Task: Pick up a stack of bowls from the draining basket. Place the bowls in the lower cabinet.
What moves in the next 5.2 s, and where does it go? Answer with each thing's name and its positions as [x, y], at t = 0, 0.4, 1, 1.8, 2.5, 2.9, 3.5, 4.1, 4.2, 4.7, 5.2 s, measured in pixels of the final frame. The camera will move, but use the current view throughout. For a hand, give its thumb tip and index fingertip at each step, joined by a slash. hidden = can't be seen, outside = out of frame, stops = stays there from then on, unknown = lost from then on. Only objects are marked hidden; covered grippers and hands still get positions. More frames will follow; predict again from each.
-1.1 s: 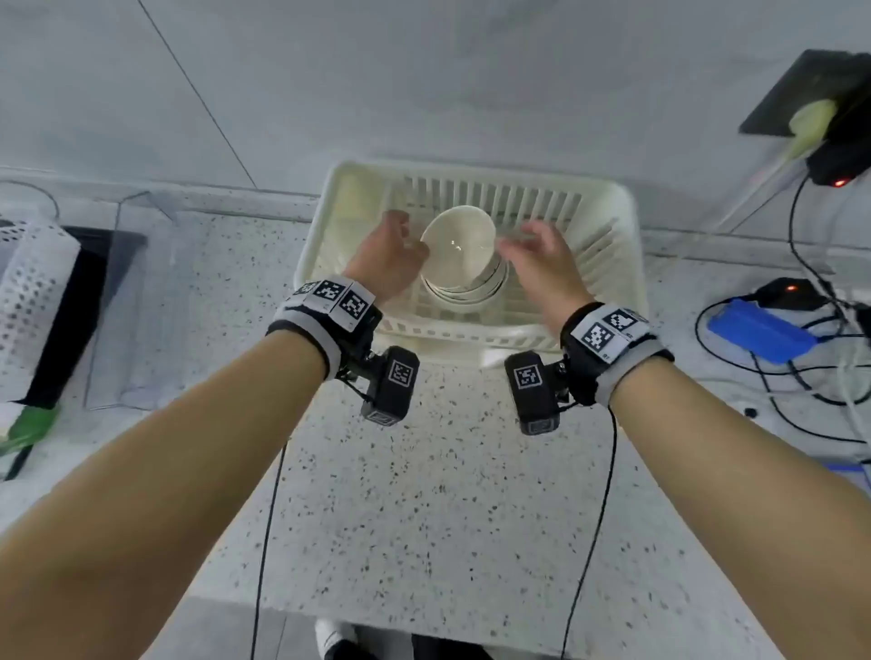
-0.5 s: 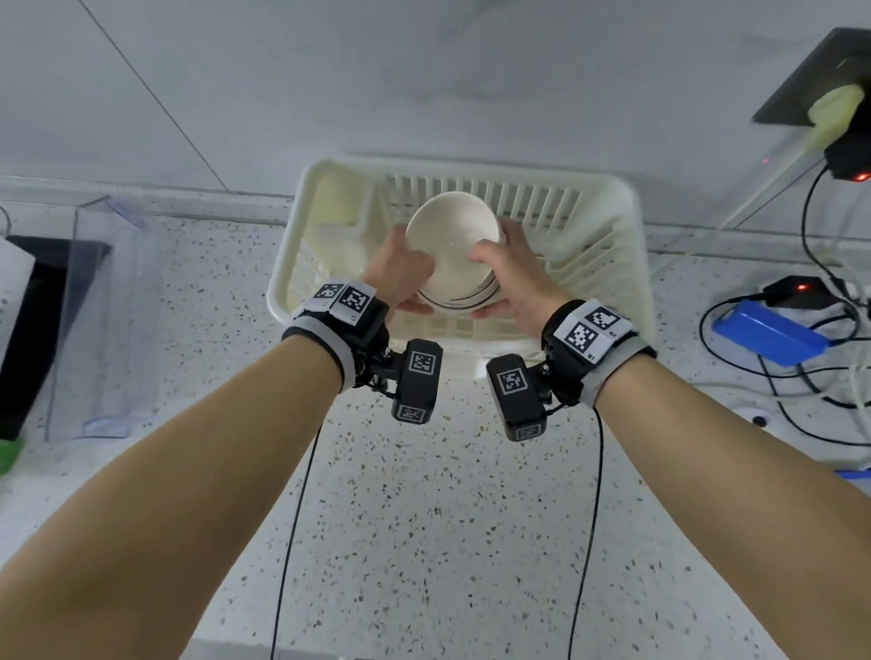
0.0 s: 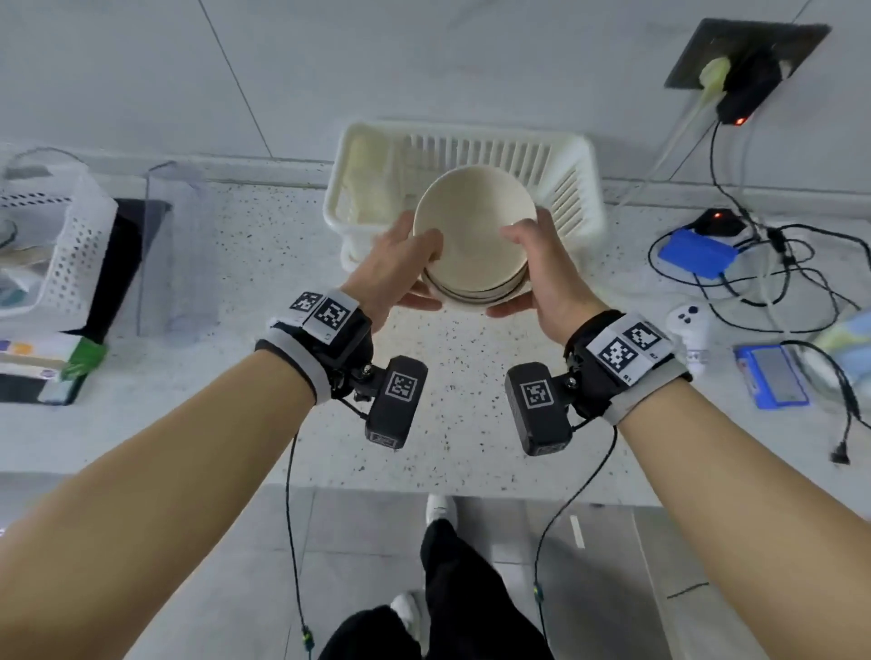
stack of white bowls: [475, 234] [451, 518] [474, 631] [483, 455] [470, 437] [470, 437] [472, 435] [472, 435] [471, 436] [472, 434] [474, 419]
left hand: [437, 256]/[438, 226] [418, 545]/[425, 477] [449, 656]/[450, 593] [469, 454]/[466, 456] [457, 434]/[454, 426] [468, 451]/[456, 415] [467, 446]/[460, 411] [467, 445]/[461, 410] [467, 445]/[460, 411] [463, 451]/[452, 419] [467, 443]/[453, 411]
right hand: [507, 227]/[507, 210] [482, 524]/[486, 471] [497, 640]/[496, 599] [494, 449]/[491, 440] [490, 425]/[489, 413] [471, 450]/[493, 409] [469, 441]/[486, 412] [469, 443]/[487, 414] [469, 443]/[487, 415] [472, 457]/[495, 416] [477, 440]/[498, 409]

